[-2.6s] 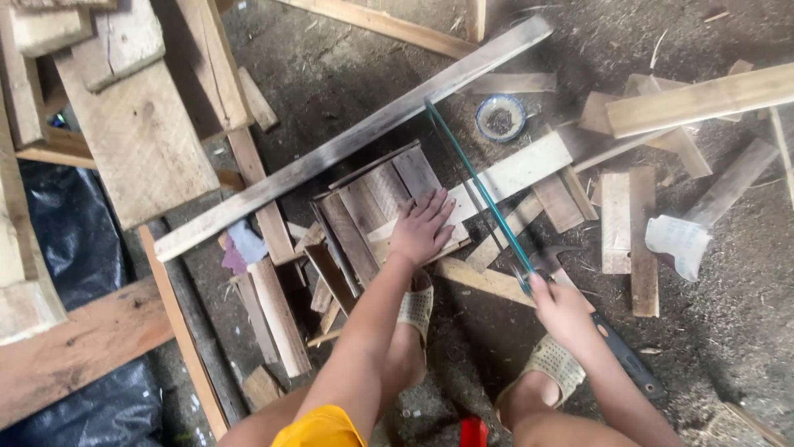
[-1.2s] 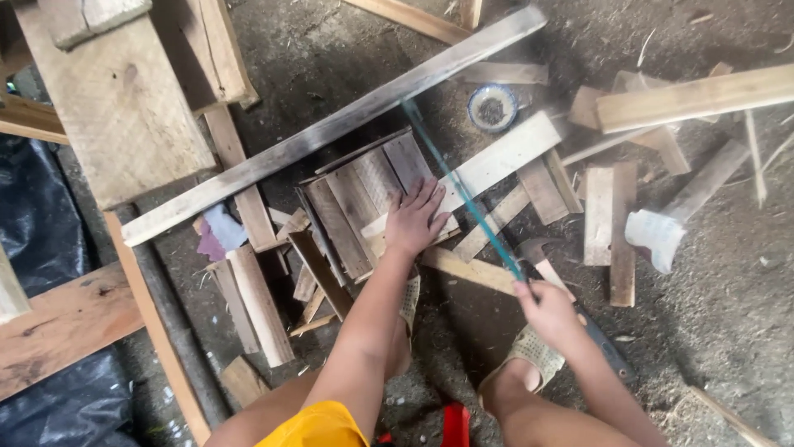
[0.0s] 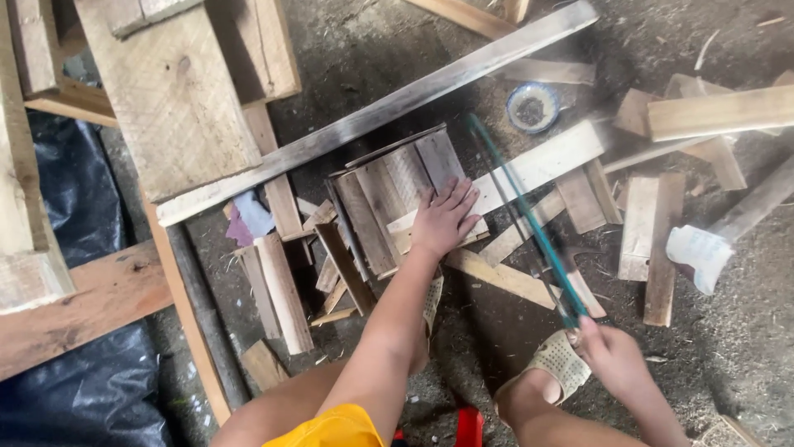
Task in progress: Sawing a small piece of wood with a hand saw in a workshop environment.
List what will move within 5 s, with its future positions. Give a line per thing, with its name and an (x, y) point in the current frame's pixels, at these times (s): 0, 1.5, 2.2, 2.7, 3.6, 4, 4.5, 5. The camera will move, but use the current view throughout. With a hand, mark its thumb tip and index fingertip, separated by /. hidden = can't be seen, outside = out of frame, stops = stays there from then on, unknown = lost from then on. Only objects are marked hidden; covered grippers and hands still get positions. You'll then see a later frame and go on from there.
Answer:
teal hacksaw: (531, 223) (526, 215) (506, 176) (493, 153) (520, 168) (530, 211) (515, 176) (540, 182)
short pale wooden plank: (500, 186) (499, 183) (500, 181) (497, 182) (507, 201) (509, 198) (508, 198) (514, 217)
left hand: (478, 216)/(478, 190) (481, 220)/(481, 195) (482, 218)/(480, 193) (481, 217)/(478, 192) (486, 230)/(486, 204) (488, 229)/(488, 205) (494, 250)/(490, 207) (487, 248)/(495, 216)
right hand: (580, 322)/(585, 361) (570, 304)/(570, 345) (553, 246)/(562, 295) (529, 228)/(533, 267) (551, 249)/(548, 290) (576, 310)/(580, 356) (554, 258)/(556, 302) (566, 260)/(561, 309)

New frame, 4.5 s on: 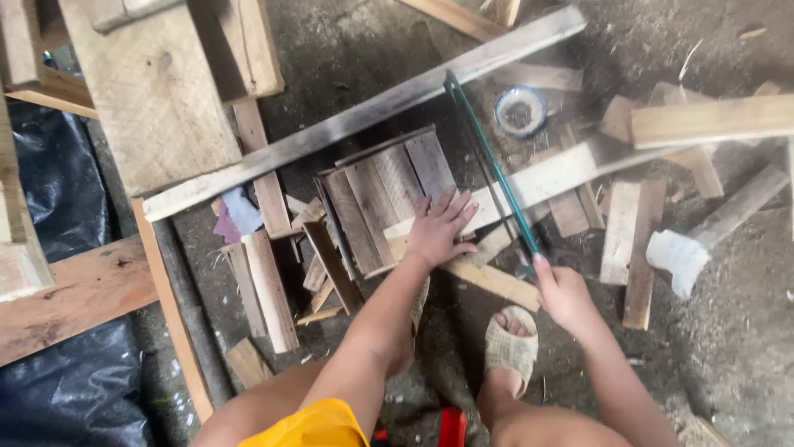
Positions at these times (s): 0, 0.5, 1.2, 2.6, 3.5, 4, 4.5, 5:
teal hacksaw: (501, 179) (525, 186) (496, 176) (520, 241) (524, 236) (514, 223) (512, 208) (541, 251)
short pale wooden plank: (494, 200) (500, 219) (486, 203) (493, 205) (494, 216) (489, 204) (485, 193) (488, 197)
left hand: (480, 251)/(477, 208) (473, 249)/(481, 218) (469, 235)/(450, 192) (474, 233)/(458, 193) (471, 239)/(463, 197) (472, 232)/(459, 194) stops
right hand: (537, 260)/(538, 303) (548, 262)/(542, 311) (520, 259)/(528, 292) (544, 346)/(555, 363) (550, 343)/(558, 357) (546, 327)/(558, 340) (551, 308)/(554, 319) (581, 361)/(587, 379)

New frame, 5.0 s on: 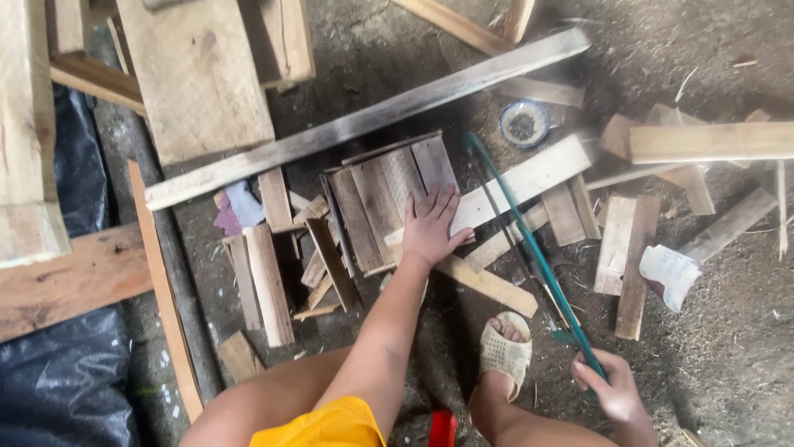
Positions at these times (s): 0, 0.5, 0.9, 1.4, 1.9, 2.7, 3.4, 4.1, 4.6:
teal hacksaw: (538, 255) (497, 183) (529, 241) (514, 225) (525, 215) (526, 233) (495, 191) (539, 270) (541, 258)
right hand: (574, 363)/(579, 381) (527, 275)/(530, 289) (576, 345)/(582, 369) (555, 318)/(566, 338) (572, 294)/(584, 324) (561, 331)/(570, 352) (523, 280)/(529, 287) (572, 378)/(580, 395) (582, 363)/(599, 379)

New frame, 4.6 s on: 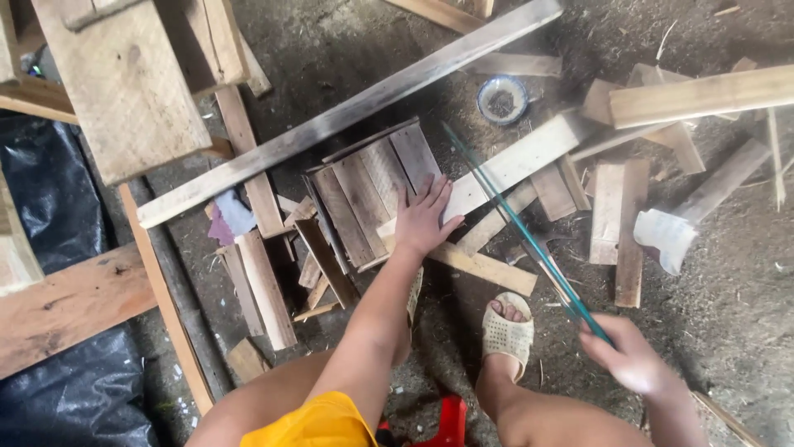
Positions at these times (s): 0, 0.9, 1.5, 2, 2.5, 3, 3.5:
teal hacksaw: (528, 236) (536, 250) (497, 187) (506, 194) (522, 202) (567, 171) (680, 211)
short pale wooden plank: (480, 184) (478, 186) (478, 179) (485, 186) (490, 189) (487, 195) (452, 193)
left hand: (463, 216)/(450, 183) (462, 218)/(450, 184) (463, 213)/(450, 180) (467, 219)/(452, 183) (468, 222)/(455, 185) (465, 229)/(455, 190) (452, 193)/(420, 216)
right hand: (577, 336)/(595, 351) (583, 358)/(588, 374) (546, 281)/(553, 293) (551, 296)/(553, 303) (561, 299)/(564, 312) (577, 307)/(582, 325) (628, 311)/(623, 324)

